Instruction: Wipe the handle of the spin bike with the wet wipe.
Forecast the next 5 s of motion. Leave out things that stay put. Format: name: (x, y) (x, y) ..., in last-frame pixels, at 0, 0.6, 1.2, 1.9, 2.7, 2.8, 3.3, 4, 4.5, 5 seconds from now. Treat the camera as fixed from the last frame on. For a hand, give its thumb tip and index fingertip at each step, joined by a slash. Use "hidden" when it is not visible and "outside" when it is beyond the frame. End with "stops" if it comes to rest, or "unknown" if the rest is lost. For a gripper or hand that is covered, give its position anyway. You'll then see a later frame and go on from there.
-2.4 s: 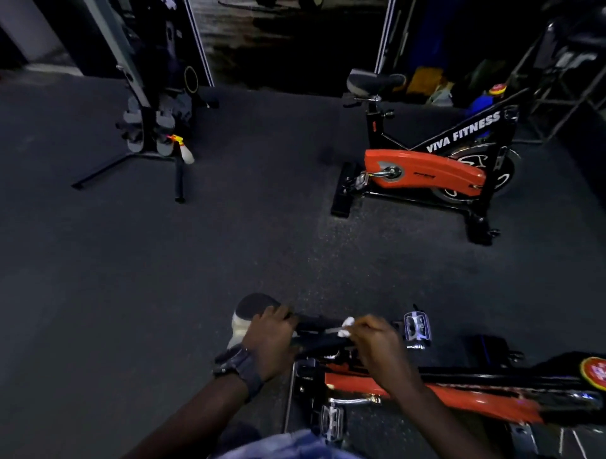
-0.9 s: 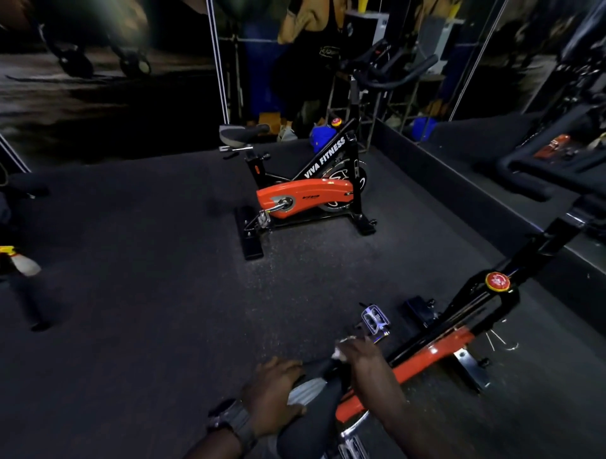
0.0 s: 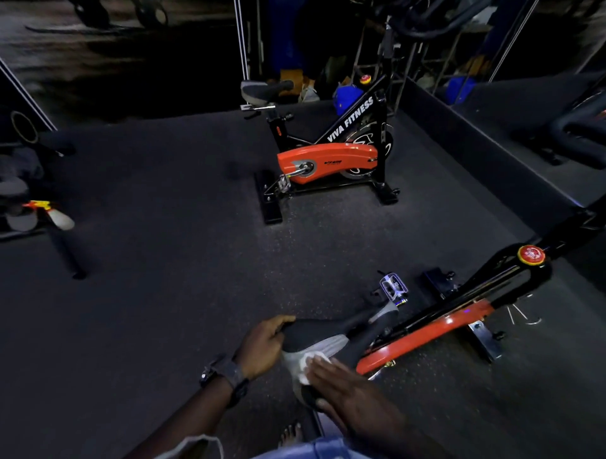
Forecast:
white wet wipe: (310, 365) (302, 343) (299, 393) (310, 383) (306, 353) (302, 322) (276, 144) outside outside (401, 10)
left hand: (279, 331)/(294, 316) (290, 319)/(287, 304) (292, 323)/(290, 309) (306, 347)/(304, 325) (288, 342)/(303, 319) (281, 314)/(295, 291) (252, 120)/(255, 107) outside outside (388, 2)/outside
right hand: (317, 399)/(306, 370) (290, 388)/(292, 349) (310, 421)/(297, 404) (318, 424)/(306, 394) (304, 355)/(302, 347) (300, 315)/(300, 315) (279, 134)/(279, 127) outside outside (401, 7)/(401, 8)

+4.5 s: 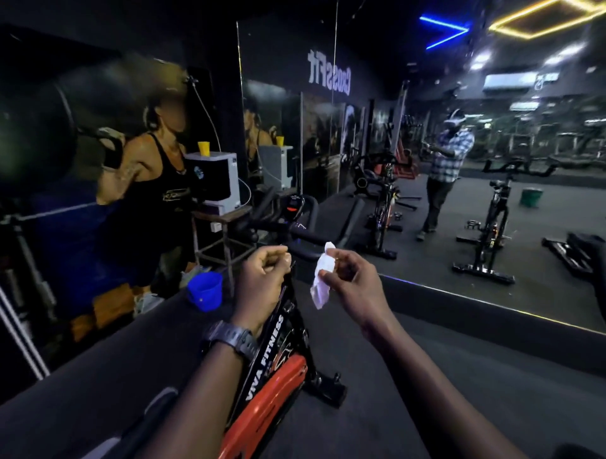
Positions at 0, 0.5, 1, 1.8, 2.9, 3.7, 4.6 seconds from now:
white wet wipe: (323, 276) (314, 248) (282, 240) (291, 254) (315, 253) (309, 258) (315, 250)
left hand: (287, 258)/(288, 250) (287, 240)/(292, 233) (280, 240)/(284, 237) (298, 219)/(305, 225) (311, 221)/(314, 237) (299, 213)/(314, 230) (311, 223)/(314, 240)
right hand: (322, 274)/(327, 254) (312, 245)/(313, 246) (280, 246)/(282, 244) (295, 248)/(297, 250) (320, 248)/(320, 244) (311, 257)/(310, 251) (301, 267)/(317, 245)

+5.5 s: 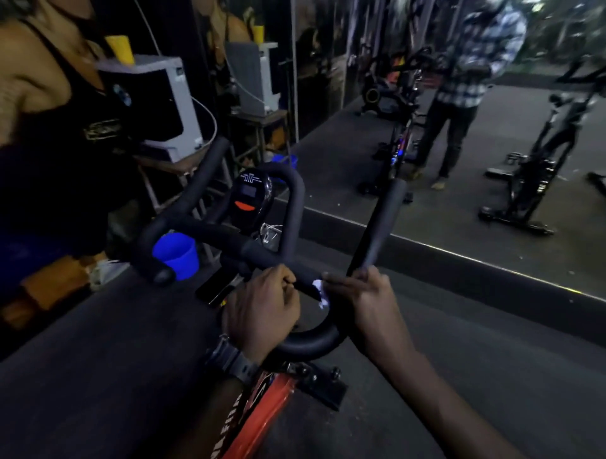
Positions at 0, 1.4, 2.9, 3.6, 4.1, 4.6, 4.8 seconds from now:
white wet wipe: (320, 292) (289, 271) (374, 238) (353, 287) (373, 265) (385, 262) (362, 311)
left hand: (291, 289)/(290, 281) (280, 282)/(279, 260) (336, 277)/(328, 288) stops
right hand: (323, 295)/(320, 290) (290, 278)/(288, 269) (368, 254)/(364, 248) (360, 297)/(348, 286) (385, 268)/(373, 259) (384, 266)/(385, 258) (362, 310)/(363, 306)

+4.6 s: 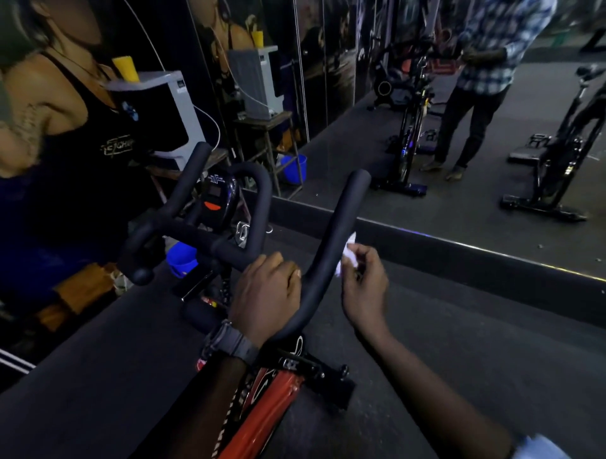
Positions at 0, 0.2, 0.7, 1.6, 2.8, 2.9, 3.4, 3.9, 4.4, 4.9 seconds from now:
white wet wipe: (348, 254) (325, 303) (306, 271) (327, 216) (335, 199) (339, 186) (369, 199) (356, 177) (353, 166) (347, 202)
left hand: (294, 272)/(289, 280) (293, 272)/(288, 282) (292, 275)/(289, 280) (294, 273)/(291, 282) (340, 197)/(342, 187) (340, 198)/(342, 186) (340, 195)/(343, 184) (335, 195)/(343, 183) (327, 201)/(327, 177) (327, 211)/(334, 189)
right hand: (348, 258)/(348, 250) (326, 302)/(326, 298) (324, 285)/(316, 272) (339, 231)/(330, 215) (351, 204)/(339, 195) (352, 197)/(341, 189) (363, 198)/(362, 183) (351, 176)/(350, 173) (353, 185)/(347, 181) (357, 229)/(332, 211)

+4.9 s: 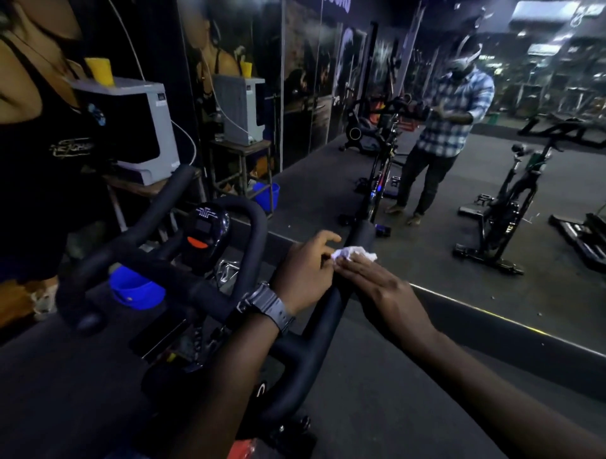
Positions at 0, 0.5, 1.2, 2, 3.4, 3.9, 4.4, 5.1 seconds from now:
white wet wipe: (353, 255) (287, 329) (225, 305) (246, 324) (165, 274) (156, 233) hidden hidden
left hand: (331, 261)/(340, 238) (234, 323)/(240, 315) (177, 297)/(167, 270) (171, 290)/(169, 270) (133, 265)/(154, 238) (138, 262)/(157, 231) (147, 245)/(158, 216) (127, 196)/(171, 218)
right hand: (361, 284)/(337, 263) (292, 343)/(278, 327) (230, 321)/(216, 308) (232, 341)/(236, 340) (159, 298)/(153, 290) (168, 231)/(180, 237) (175, 205)/(180, 211) (200, 178)/(209, 179)

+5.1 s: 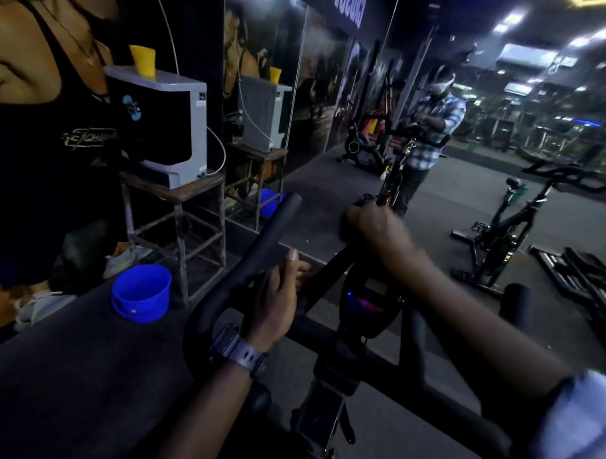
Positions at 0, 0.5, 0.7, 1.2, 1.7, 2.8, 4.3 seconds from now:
white wet wipe: hidden (352, 259) (383, 250) (353, 239) (409, 257) (410, 283) (363, 268)
left hand: (294, 245)/(314, 266) (333, 232)/(345, 251) (348, 224)/(361, 243) (348, 217)/(347, 230) (371, 225)/(387, 244) (362, 225)/(381, 250) (350, 215)/(382, 254)
right hand: (354, 224)/(352, 222) (348, 233)/(354, 223) (378, 234)/(382, 223) (364, 242)/(358, 235) (408, 259)/(407, 251) (416, 286)/(412, 273) (360, 298)/(356, 284)

